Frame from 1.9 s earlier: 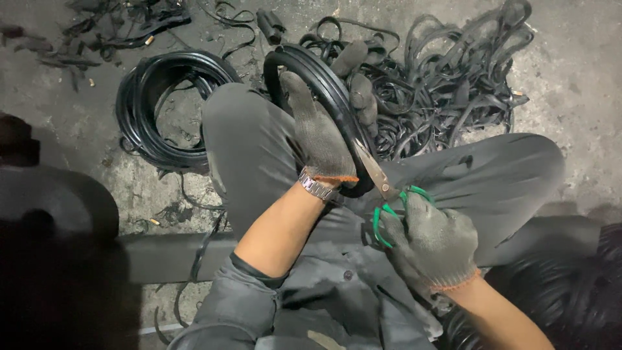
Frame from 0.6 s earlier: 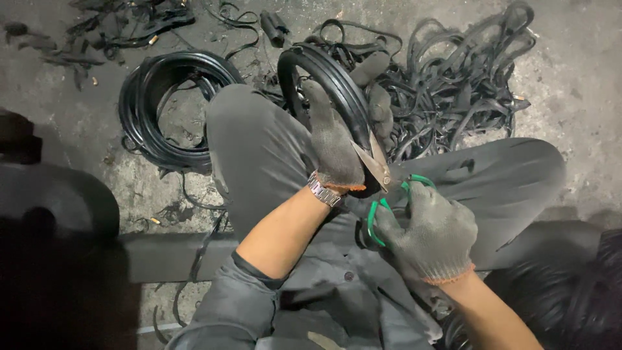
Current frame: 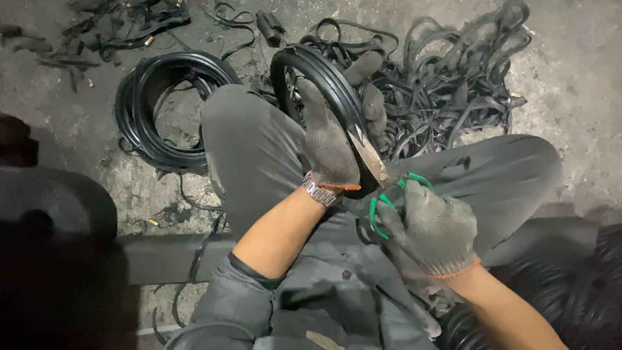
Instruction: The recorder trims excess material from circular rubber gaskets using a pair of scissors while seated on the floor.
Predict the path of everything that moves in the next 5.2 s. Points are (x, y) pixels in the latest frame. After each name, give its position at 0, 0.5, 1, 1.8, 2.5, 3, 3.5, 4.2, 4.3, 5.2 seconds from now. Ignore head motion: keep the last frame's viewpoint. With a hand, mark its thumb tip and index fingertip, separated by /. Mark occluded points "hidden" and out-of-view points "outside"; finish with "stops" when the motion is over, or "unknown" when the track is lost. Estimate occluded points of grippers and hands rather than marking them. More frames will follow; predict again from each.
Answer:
black rubber ring gasket: (338, 100) (338, 102) (349, 106) (350, 101) (350, 102) (361, 107) (336, 120) (333, 110) stops
green-handled scissors: (386, 181) (389, 181) (388, 180) (393, 178) (396, 186) (398, 161) (394, 191) (378, 188) stops
left hand: (301, 84)/(369, 70) (308, 82)/(374, 69) (320, 98)/(388, 81) (331, 102)/(392, 88) (329, 104)/(391, 93) (338, 115)/(405, 91) (276, 79)/(357, 62) (284, 83)/(361, 62) (286, 85)/(360, 64) (282, 87)/(355, 59)
right hand: (378, 206)/(406, 189) (387, 205)/(410, 188) (378, 206)/(403, 188) (385, 204)/(410, 184) (397, 207)/(411, 191) (380, 189)/(395, 166) (379, 215)/(396, 194) (368, 209)/(397, 188) (367, 207)/(396, 186) (373, 212)/(397, 187)

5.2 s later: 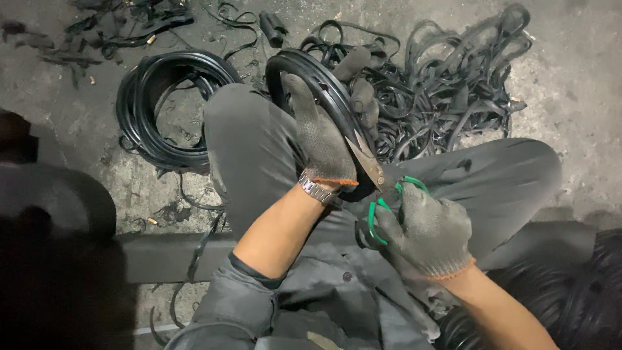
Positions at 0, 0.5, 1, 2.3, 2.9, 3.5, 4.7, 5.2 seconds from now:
black rubber ring gasket: (338, 109) (339, 109) (346, 106) (351, 105) (356, 104) (361, 102) (370, 92) (376, 95)
green-handled scissors: (383, 186) (389, 184) (390, 187) (389, 178) (400, 178) (396, 173) (413, 174) (412, 173)
left hand: (289, 83)/(363, 57) (298, 83)/(362, 68) (309, 86)/(382, 70) (320, 97)/(392, 78) (332, 100)/(397, 86) (349, 114)/(399, 105) (374, 134)/(413, 119) (391, 157)/(399, 158)
right hand: (376, 212)/(401, 188) (386, 209)/(404, 192) (384, 212)/(410, 185) (383, 201)/(408, 182) (396, 207)/(412, 186) (385, 195)/(413, 182) (409, 198)/(429, 184) (400, 197)/(428, 183)

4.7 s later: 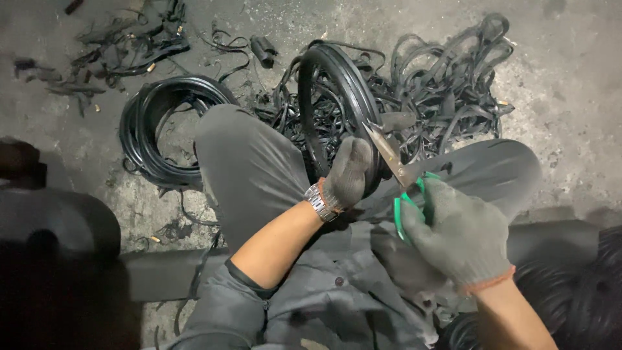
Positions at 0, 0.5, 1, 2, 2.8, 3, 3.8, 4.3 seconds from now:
black rubber ring gasket: (357, 104) (364, 106) (362, 108) (330, 123) (324, 122) (319, 121) (323, 121) (328, 121)
green-handled scissors: (403, 180) (401, 179) (419, 177) (384, 194) (370, 195) (369, 195) (378, 195) (377, 196)
left hand: (361, 143)/(400, 127) (381, 165)/(390, 165) (382, 157)/(400, 151) (273, 88)/(339, 76) (276, 92)/(345, 77) (274, 90)/(345, 75) (279, 91)/(348, 76) (287, 97)/(362, 82)
right hand: (400, 204)/(419, 190) (391, 204)/(418, 189) (415, 192)/(424, 179) (373, 215)/(387, 194) (360, 217)/(384, 196) (362, 220)/(387, 198) (376, 225)/(392, 208) (371, 224)/(385, 202)

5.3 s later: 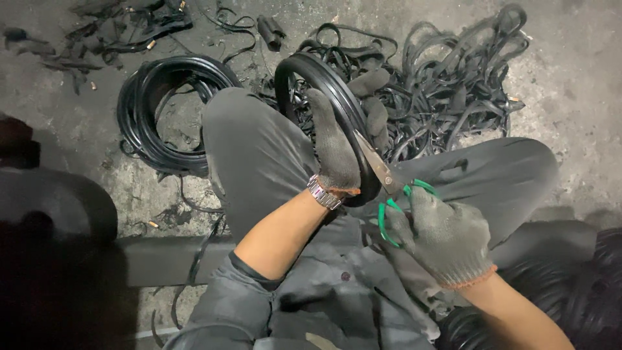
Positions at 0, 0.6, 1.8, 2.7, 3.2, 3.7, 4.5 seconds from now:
black rubber ring gasket: (345, 112) (359, 112) (353, 106) (362, 107) (359, 107) (371, 116) (350, 127)
green-handled scissors: (392, 186) (396, 186) (398, 184) (396, 179) (401, 177) (450, 173) (464, 167)
left hand: (311, 93)/(382, 82) (337, 108)/(401, 97) (346, 120)/(388, 108) (347, 121)/(399, 114) (351, 123)/(387, 116) (350, 121)/(409, 110) (292, 88)/(378, 76)
right hand: (388, 208)/(412, 193) (387, 210)/(413, 189) (392, 208)/(420, 189) (386, 201)/(413, 189) (395, 200)/(424, 194) (436, 186)/(430, 177) (417, 188)/(403, 177)

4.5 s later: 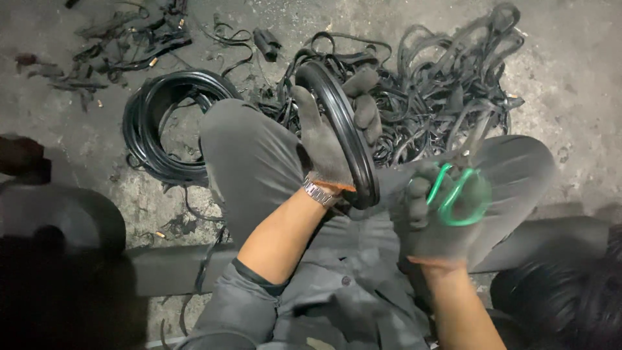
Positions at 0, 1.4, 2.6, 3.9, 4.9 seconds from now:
black rubber ring gasket: (347, 128) (329, 112) (338, 115) (348, 104) (355, 106)
green-handled scissors: (463, 165) (376, 188) (420, 175) (374, 199) (381, 191)
left hand: (289, 92)/(374, 78) (282, 92)/(357, 63) (290, 80)/(359, 76) (336, 80)/(348, 69) (343, 83)/(355, 77)
right hand: (416, 187)/(402, 177) (368, 214)/(396, 196) (419, 191)/(410, 181) (371, 222)/(387, 201) (380, 215)/(393, 194)

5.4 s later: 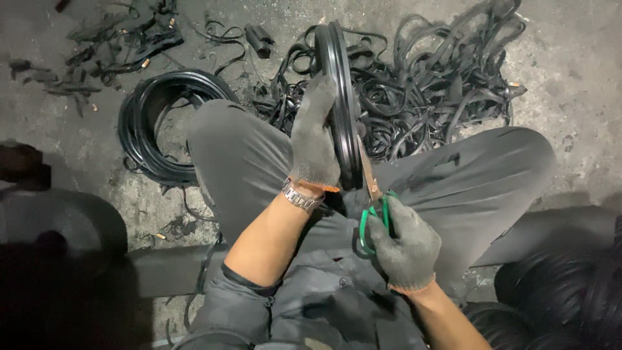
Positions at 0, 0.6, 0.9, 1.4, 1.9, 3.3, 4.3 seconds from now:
black rubber ring gasket: (343, 104) (357, 107) (364, 101) (345, 108) (353, 110) (365, 108) (347, 114)
green-handled scissors: (374, 194) (384, 177) (402, 169) (375, 203) (380, 190) (390, 168) (373, 197)
left hand: (327, 82)/(342, 80) (348, 99)/(359, 83) (356, 106)/(364, 95) (332, 83)/(345, 84) (340, 94)/(350, 93) (357, 108)/(362, 103) (333, 85)/(346, 91)
right hand: (373, 217)/(389, 198) (383, 197)/(397, 175) (400, 188)/(411, 172) (378, 223)/(389, 202) (378, 213)/(394, 192) (389, 190)/(399, 171) (374, 220)/(385, 199)

